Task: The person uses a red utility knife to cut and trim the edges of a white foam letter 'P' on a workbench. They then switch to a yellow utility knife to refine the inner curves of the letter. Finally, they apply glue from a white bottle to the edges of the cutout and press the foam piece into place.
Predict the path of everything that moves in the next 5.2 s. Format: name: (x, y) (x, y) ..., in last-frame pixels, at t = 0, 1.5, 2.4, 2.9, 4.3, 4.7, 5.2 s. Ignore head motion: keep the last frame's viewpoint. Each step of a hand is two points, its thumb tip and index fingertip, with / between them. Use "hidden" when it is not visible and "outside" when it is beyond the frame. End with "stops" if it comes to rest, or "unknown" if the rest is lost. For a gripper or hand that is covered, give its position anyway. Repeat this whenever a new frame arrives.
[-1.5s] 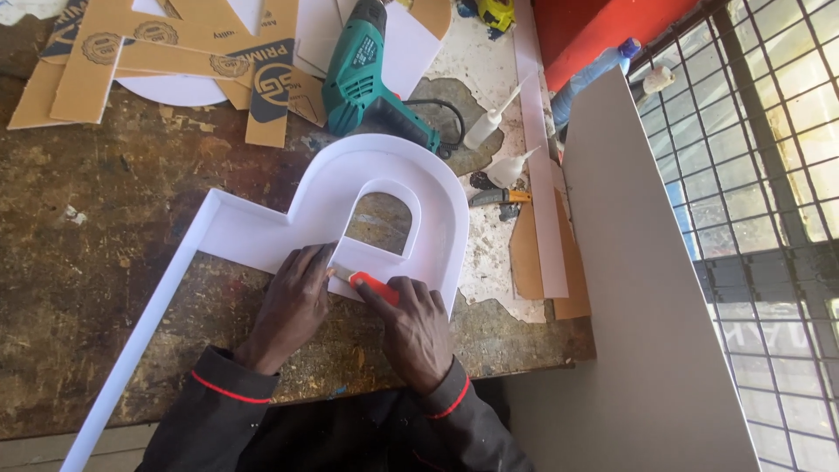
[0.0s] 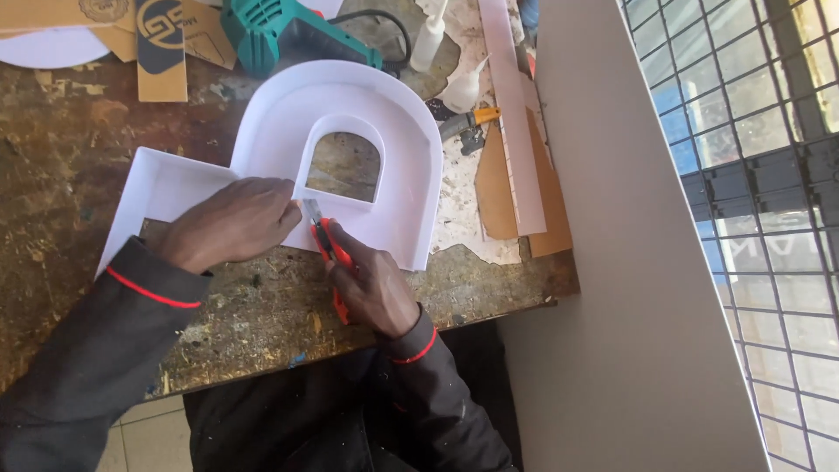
white foam letter P: (275, 164) (272, 169) (223, 169) (219, 166) (214, 176) stops
red utility knife: (333, 256) (307, 282) (422, 234) (399, 205) stops
yellow utility knife: (475, 119) (475, 119) (475, 119) (480, 110) (349, 235) (302, 249) (259, 247)
left hand: (291, 205)/(281, 218) (294, 208)/(294, 202) (207, 230)/(217, 205) (195, 229)/(190, 206) (349, 243)/(373, 251) (304, 257)/(327, 250) (252, 263)/(282, 277)
right hand: (332, 270)/(329, 225) (311, 295)/(317, 248) (422, 235)/(433, 196) (478, 140)/(434, 112) (486, 100)/(480, 111) (478, 92)/(488, 87) (427, 129)/(421, 136)

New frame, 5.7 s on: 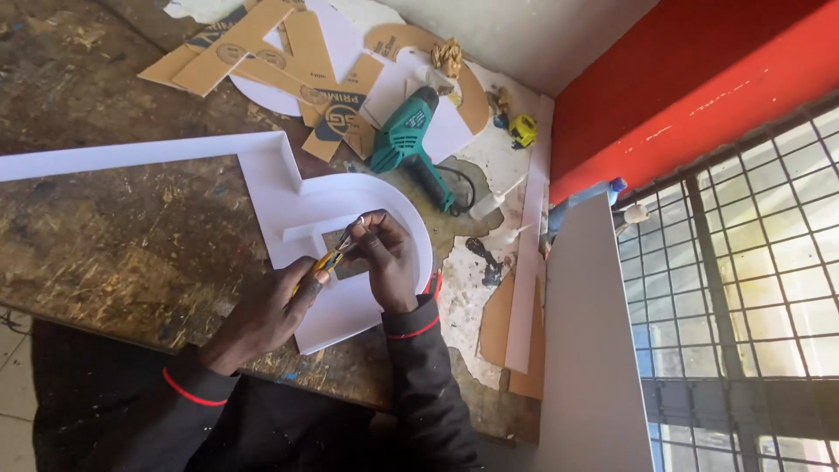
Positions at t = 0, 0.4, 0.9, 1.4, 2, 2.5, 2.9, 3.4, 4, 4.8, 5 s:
yellow utility knife: (321, 265) (317, 257) (322, 245) (310, 248) (320, 249) (325, 252) (330, 251) (330, 256) (326, 254) (341, 218) (351, 223)
left hand: (318, 274)/(319, 292) (318, 269)/(320, 288) (326, 260)/(327, 273) (318, 266)/(319, 274) (328, 266)/(329, 271) (329, 270)/(326, 283) (333, 269)/(328, 289) (327, 276)/(327, 291) (328, 276)/(321, 295) (343, 265)/(349, 232) (341, 267)/(353, 270)
right hand: (358, 228)/(356, 229) (349, 231)/(349, 233) (351, 236)/(353, 236) (340, 246)/(345, 241) (348, 243)/(350, 238) (348, 247)/(353, 243) (351, 244)/(357, 243) (346, 248)/(352, 248) (342, 252)/(349, 251) (347, 234)/(325, 248) (357, 229)/(344, 222)

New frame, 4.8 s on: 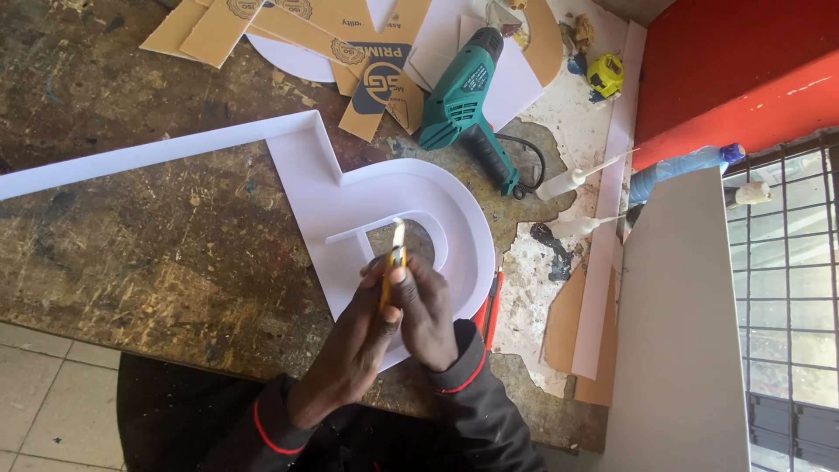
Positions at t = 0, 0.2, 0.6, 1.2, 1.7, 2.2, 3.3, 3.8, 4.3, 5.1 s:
yellow utility knife: (393, 269) (404, 265) (376, 257) (395, 255) (368, 271) (364, 264) (373, 225) (407, 265) (379, 249) (373, 232)
left hand: (394, 310)/(397, 253) (390, 301)/(402, 294) (368, 297)/(376, 261) (334, 246)/(341, 233) (321, 250)/(345, 230) (318, 245)/(342, 233) (325, 244)/(342, 236) (332, 242)/(341, 232) (337, 237)/(336, 237) (336, 237)/(337, 239)
right hand: (398, 269)/(371, 281) (409, 260)/(391, 242) (371, 274)/(368, 239) (369, 260)/(373, 251) (352, 272)/(361, 261) (353, 267)/(356, 253) (350, 230)/(359, 230) (366, 255)/(374, 250) (351, 243)/(363, 246) (350, 234)/(359, 234)

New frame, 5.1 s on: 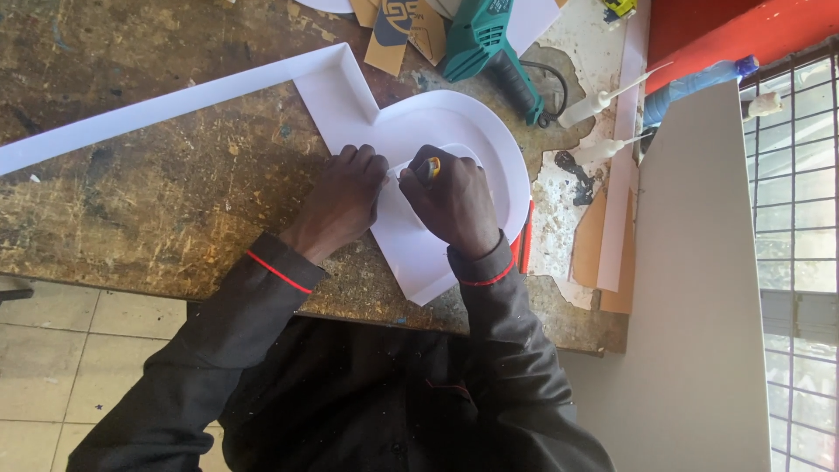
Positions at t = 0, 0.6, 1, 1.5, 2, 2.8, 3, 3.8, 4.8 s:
yellow utility knife: (427, 168) (435, 160) (519, 163) (432, 185) (432, 181) (433, 209) (427, 207) (428, 174) (428, 174)
right hand: (406, 172)/(412, 172) (410, 163)/(419, 169) (488, 144)/(468, 150) (411, 178)/(413, 177) (408, 173)/(412, 173) (418, 206)/(420, 195) (413, 207)/(415, 195) (406, 169)/(408, 165) (409, 171)/(412, 171)

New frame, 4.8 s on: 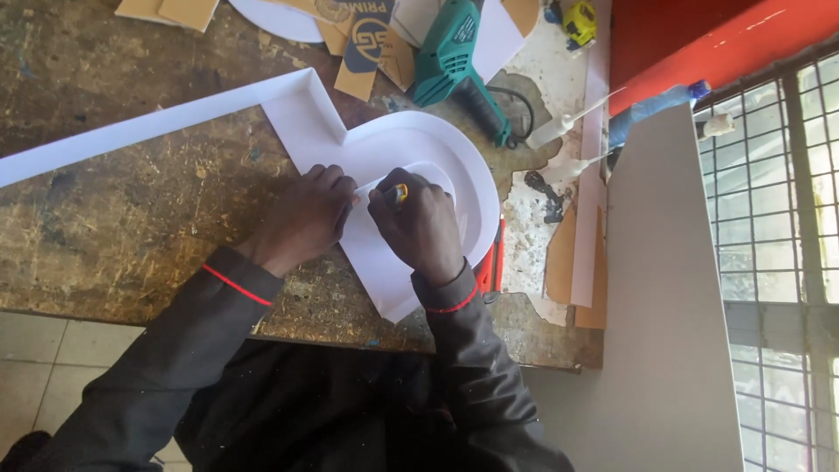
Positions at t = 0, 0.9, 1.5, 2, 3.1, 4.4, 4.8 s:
yellow utility knife: (395, 194) (399, 176) (421, 213) (392, 195) (482, 192) (388, 216) (396, 185)
right hand: (376, 192)/(379, 191) (369, 173)/(379, 179) (398, 205)/(399, 211) (371, 183)/(375, 185) (448, 180)/(432, 177) (367, 201)/(368, 205) (358, 168)/(350, 159)

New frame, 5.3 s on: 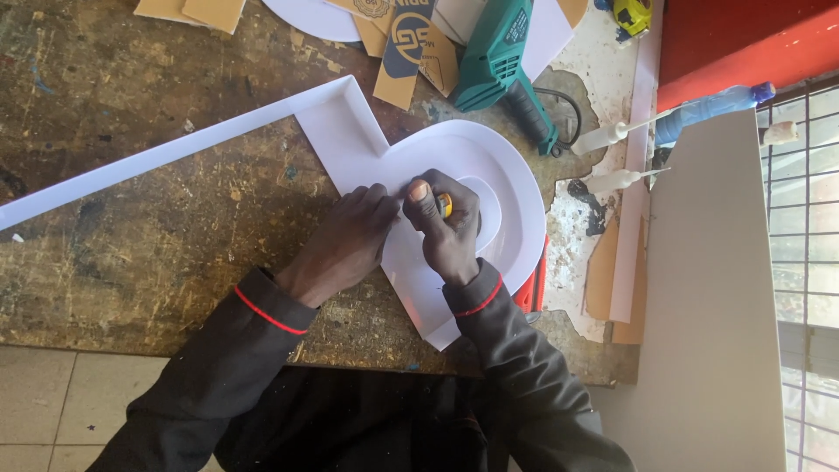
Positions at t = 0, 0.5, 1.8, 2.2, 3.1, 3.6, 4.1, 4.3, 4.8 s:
yellow utility knife: (442, 205) (451, 211) (447, 199) (443, 194) (486, 205) (448, 195) (450, 187) (463, 190) (525, 217)
left hand: (391, 219)/(404, 212) (381, 215)/(393, 220) (390, 216)/(390, 214) (384, 210)/(392, 214) (385, 210)/(386, 207) (388, 208)/(387, 208) (384, 210)/(388, 213) (381, 211)/(391, 209) (386, 213)/(387, 202)
right hand: (412, 182)/(396, 200) (424, 185)/(409, 215) (416, 172)/(406, 200) (420, 167)/(405, 194) (460, 180)/(450, 211) (420, 169)/(410, 199) (424, 163)/(414, 192) (433, 165)/(429, 197) (512, 187)/(494, 210)

